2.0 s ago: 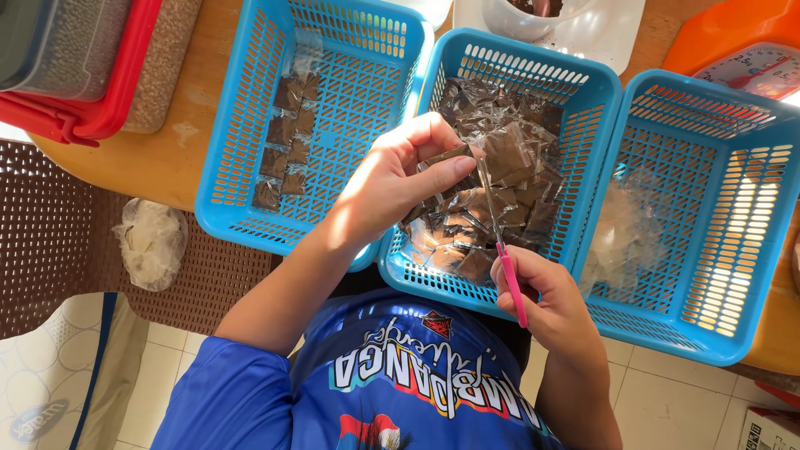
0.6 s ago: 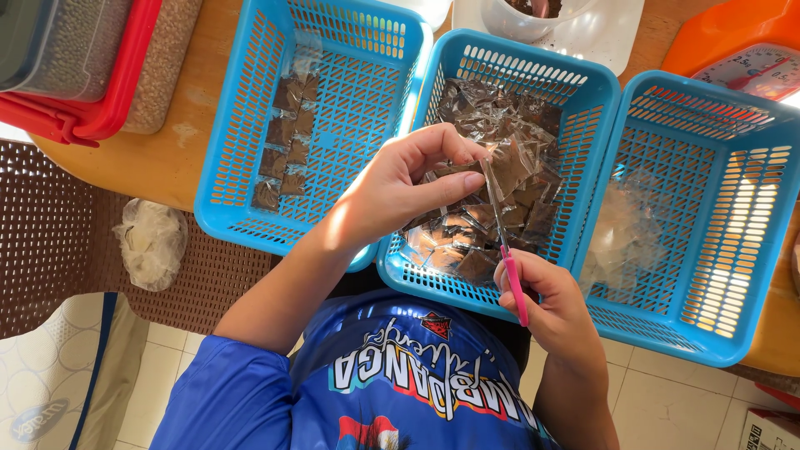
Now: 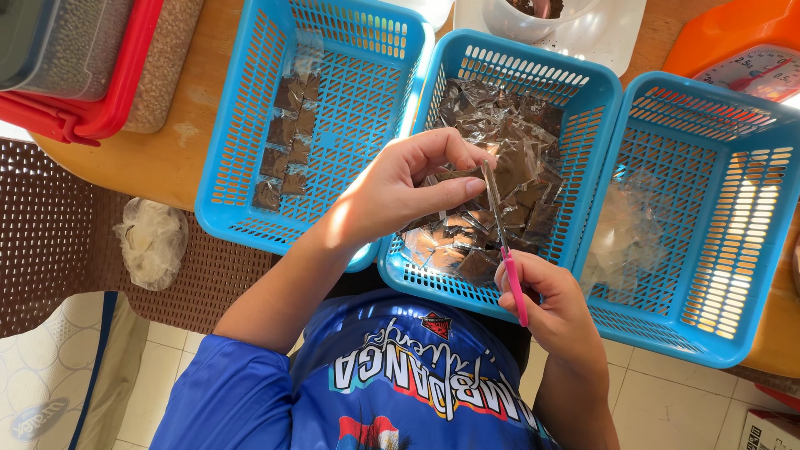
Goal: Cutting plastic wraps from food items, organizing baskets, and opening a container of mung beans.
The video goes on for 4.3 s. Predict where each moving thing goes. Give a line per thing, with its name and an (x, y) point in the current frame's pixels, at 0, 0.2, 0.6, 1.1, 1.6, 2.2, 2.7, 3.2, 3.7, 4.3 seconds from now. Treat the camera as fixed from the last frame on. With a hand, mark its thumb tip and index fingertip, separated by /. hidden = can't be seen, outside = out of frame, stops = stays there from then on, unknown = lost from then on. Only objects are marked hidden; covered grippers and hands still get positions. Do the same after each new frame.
pink-handled scissors: (506, 252) (505, 250) (546, 241) (583, 223) (497, 255) (505, 247) stops
strip of brown sachets: (465, 175) (466, 175) (479, 208) (495, 192) (469, 146) (478, 165) (480, 169) (478, 168) (476, 178) (457, 183)
left hand: (484, 186)/(472, 181) (487, 185)/(475, 182) (502, 206)/(507, 192) (487, 200)/(490, 189) (462, 165)/(457, 166) (475, 183)/(466, 182) (473, 188)/(465, 184) (481, 185)/(467, 183) (472, 189)/(453, 188) (473, 192)/(459, 195)
right hand: (493, 293)/(511, 309) (493, 284)/(510, 305) (514, 280)/(502, 246) (550, 260)/(532, 222) (488, 325)/(487, 292) (494, 295)/(499, 302) (492, 294)/(503, 306) (490, 291)/(505, 303) (493, 296)/(503, 305) (495, 290)/(506, 302)

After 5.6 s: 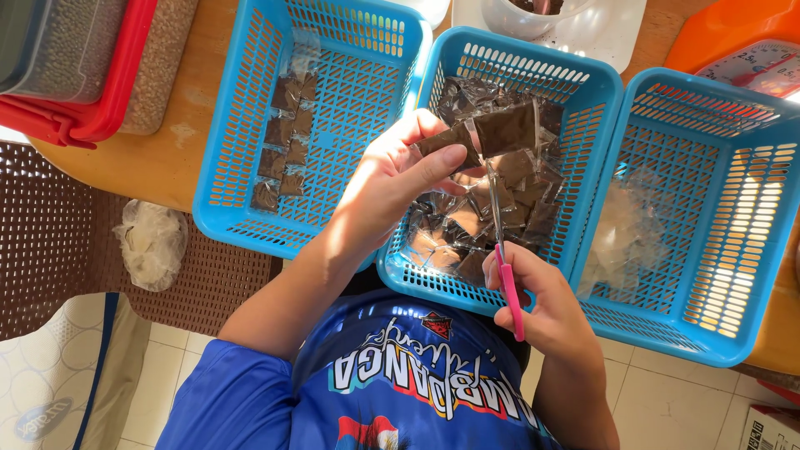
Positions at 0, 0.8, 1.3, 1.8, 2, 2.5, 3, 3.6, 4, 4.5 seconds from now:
pink-handled scissors: (500, 250) (504, 246) (501, 245) (502, 246) (502, 244) (557, 233) (600, 220) (500, 250) stops
strip of brown sachets: (478, 138) (483, 160) (480, 158) (487, 167) (487, 168) (498, 211) (506, 194) (506, 138) (512, 153) (514, 154)
left hand: (466, 151)/(467, 149) (486, 170)/(482, 172) (477, 165)/(469, 168) (481, 180)/(473, 179) (481, 181)/(474, 178) (503, 221)/(505, 207) (492, 199)/(493, 196) (467, 158)/(465, 159) (475, 171)/(473, 170) (474, 171)/(470, 169)
right hand: (489, 324)/(488, 289) (492, 292)/(497, 297) (490, 285)/(501, 300) (491, 284)/(501, 300) (490, 281)/(502, 300) (530, 269)/(516, 237) (560, 251)/(542, 233) (491, 319)/(489, 292) (491, 291)/(496, 297) (488, 285)/(505, 298)

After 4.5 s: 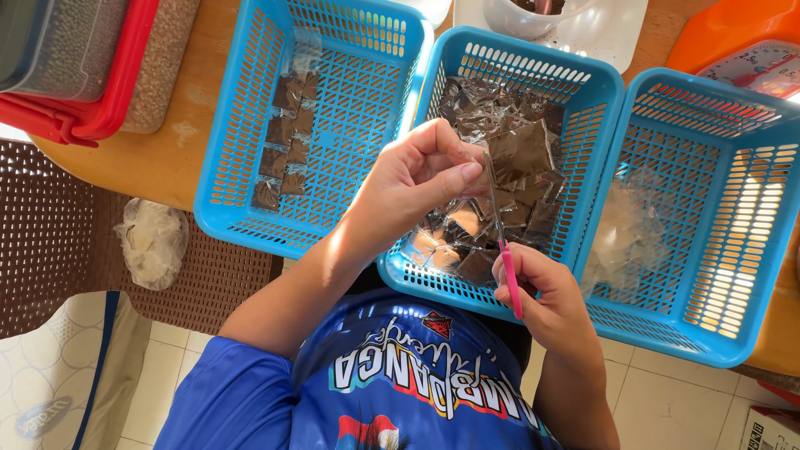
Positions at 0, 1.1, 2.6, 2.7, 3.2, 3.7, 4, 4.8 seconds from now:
pink-handled scissors: (502, 244) (532, 238) (711, 238) (728, 237) (562, 213) (586, 200) (506, 261) (503, 246)
strip of brown sachets: (278, 144) (278, 144) (278, 134) (284, 140) (471, 235) (473, 183) (469, 148) (471, 167)
left hand: (475, 170)/(471, 168) (491, 192)/(486, 190) (279, 152)/(269, 139) (310, 155)/(301, 148) (467, 232)/(463, 222) (479, 186)/(482, 182) (460, 144)/(477, 137) (477, 161)/(492, 158)
right hand: (488, 284)/(505, 297) (514, 280)/(510, 285) (696, 245)/(668, 248) (693, 249)/(669, 258) (554, 256)/(519, 255) (537, 234)/(534, 232) (493, 348)/(483, 287) (493, 291)/(500, 301)

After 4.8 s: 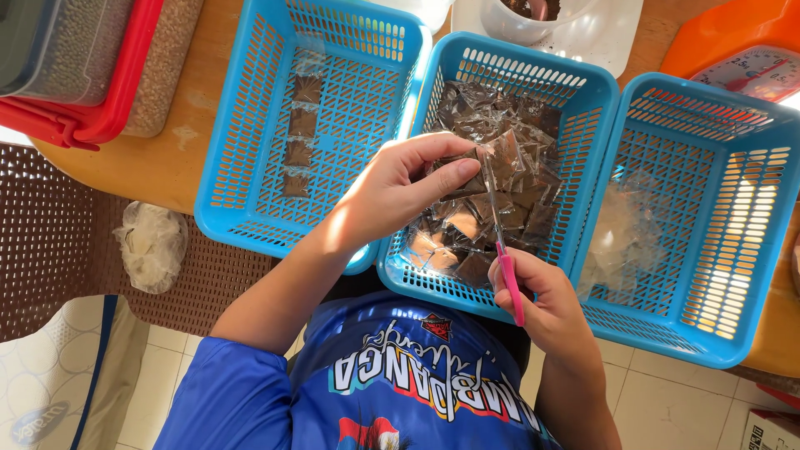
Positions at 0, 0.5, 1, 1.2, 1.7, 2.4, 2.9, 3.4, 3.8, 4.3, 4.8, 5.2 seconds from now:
pink-handled scissors: (501, 247) (503, 248) (504, 249) (504, 249) (555, 241) (564, 223) (505, 261) (509, 259) (506, 256) (504, 256) (520, 254) (548, 246)
strip of brown sachets: (469, 169) (465, 178) (466, 180) (467, 181) (464, 201) (466, 181) (460, 178) (463, 188) (462, 188) (478, 182) (464, 189) (495, 223)
left hand: (475, 164)/(490, 161) (480, 176)/(494, 174) (478, 180)/(493, 176) (478, 180)/(494, 176) (500, 199)/(517, 189) (480, 184)/(485, 174) (477, 182)/(472, 177) (483, 195)/(477, 192) (478, 194)/(472, 193) (480, 194)/(468, 194) (490, 200)/(478, 200) (518, 225)/(526, 215)
right hand: (492, 292)/(498, 302) (490, 292)/(504, 305) (491, 290)/(505, 303) (489, 284)/(505, 299) (516, 278)/(498, 252) (526, 263)/(523, 253) (500, 331)/(494, 302) (501, 316)/(500, 302) (496, 300)/(506, 308) (492, 299)/(506, 310) (504, 294)/(510, 306) (514, 281)/(505, 244)

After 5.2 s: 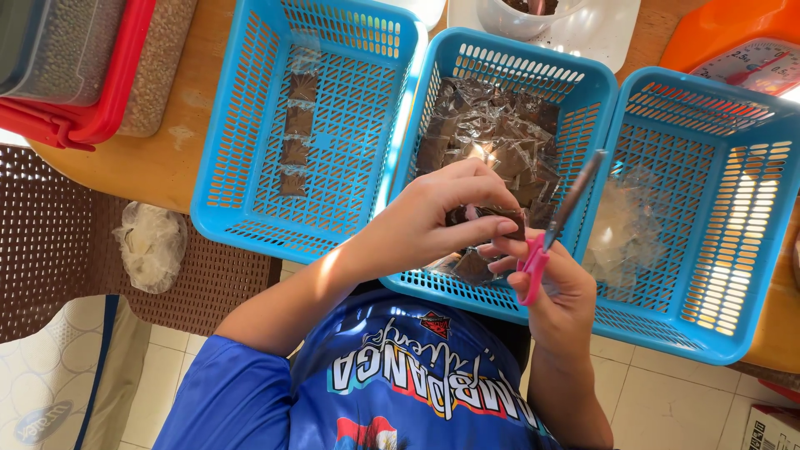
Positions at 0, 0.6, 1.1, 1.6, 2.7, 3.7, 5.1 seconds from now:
pink-handled scissors: (545, 243) (582, 229) (495, 257) (504, 252) (504, 247) (516, 244) (497, 260)
strip of brown sachets: (488, 220) (487, 195) (459, 147) (466, 165) (463, 167) (464, 176) (475, 160)
left hand: (513, 222)/(522, 212) (492, 197)/(499, 186) (463, 154)/(467, 144) (472, 176)/(477, 155) (475, 177)/(482, 147) (484, 188)/(491, 161) (463, 158)/(463, 154)
right hand: (511, 278)/(502, 241) (542, 266)/(524, 233) (485, 336)/(482, 290) (496, 314)/(491, 297) (496, 299)/(494, 299) (503, 280)/(507, 295) (493, 340)/(482, 289)

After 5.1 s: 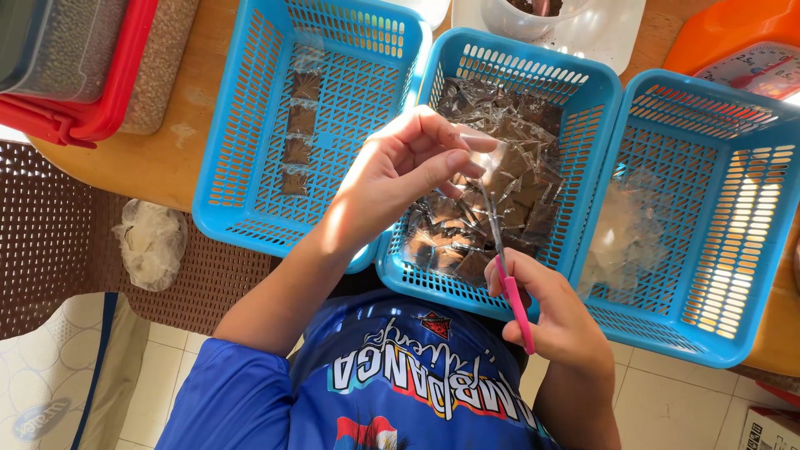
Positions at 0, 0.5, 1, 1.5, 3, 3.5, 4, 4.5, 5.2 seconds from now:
pink-handled scissors: (501, 260) (597, 237) (632, 241) (630, 225) (501, 241) (506, 242) (505, 239) (561, 234) (671, 221)
strip of brown sachets: (481, 160) (491, 202) (489, 222) (509, 195) (520, 145) (529, 160) (527, 156) hidden hidden
left hand: (469, 158)/(469, 153) (470, 208)/(464, 204) (473, 217)/(469, 214) (489, 194)/(487, 196) (473, 161)/(472, 167) (489, 180)/(485, 180) (479, 175)/(477, 178) (495, 198)/(489, 198) (291, 149)/(313, 128)
right hand: (498, 340)/(486, 289) (572, 308)/(523, 255) (569, 278)/(540, 234) (563, 259)/(540, 233) (487, 279)/(499, 294) (494, 286)/(500, 295) (491, 276)/(503, 293) (524, 275)/(507, 254) (654, 248)/(646, 236)

